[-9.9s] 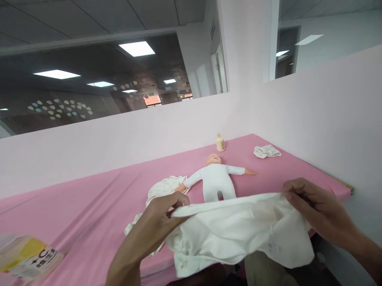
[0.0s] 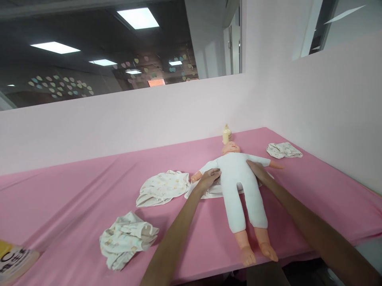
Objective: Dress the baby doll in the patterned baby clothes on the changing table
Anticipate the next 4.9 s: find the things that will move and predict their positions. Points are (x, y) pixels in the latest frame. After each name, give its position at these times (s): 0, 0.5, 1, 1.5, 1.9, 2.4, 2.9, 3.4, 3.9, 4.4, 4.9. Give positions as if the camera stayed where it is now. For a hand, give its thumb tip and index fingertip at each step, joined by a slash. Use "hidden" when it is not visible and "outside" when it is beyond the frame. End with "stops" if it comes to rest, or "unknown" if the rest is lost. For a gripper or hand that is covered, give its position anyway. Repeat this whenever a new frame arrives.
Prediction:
white patterned baby shirt: (210, 191) (209, 189) (208, 184) (206, 187) (209, 185) (212, 175) (213, 180) (213, 172) (260, 173) (257, 171) (256, 174)
baby doll with white body: (236, 176) (241, 174) (243, 172) (242, 172) (242, 172) (242, 174) (240, 176) (238, 174) (238, 174) (236, 173) (235, 174)
left hand: (219, 171)/(219, 171) (198, 171)/(201, 175) (198, 171)/(199, 173) (195, 169)/(195, 170) (203, 162)/(201, 164) (216, 173)/(213, 173) (218, 171)/(218, 171) (261, 165)/(264, 157) (260, 156)/(259, 150) (264, 157)/(261, 152) (264, 158)/(260, 153)
right hand: (249, 160)/(248, 166) (212, 170)/(206, 167) (214, 164)/(212, 158) (206, 170)/(207, 162) (209, 169)/(208, 164) (219, 153)/(217, 154) (261, 161)/(259, 164) (272, 175)/(271, 174) (271, 182)/(272, 179) (291, 168)/(282, 162) (291, 161)/(284, 157)

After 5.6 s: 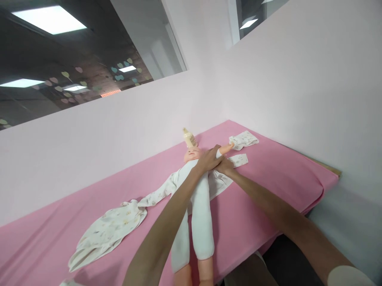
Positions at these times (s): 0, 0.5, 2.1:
white patterned baby shirt: (219, 180) (220, 170) (220, 172)
right hand: (210, 164)/(214, 159) (231, 150)/(230, 147) (217, 163)/(216, 162)

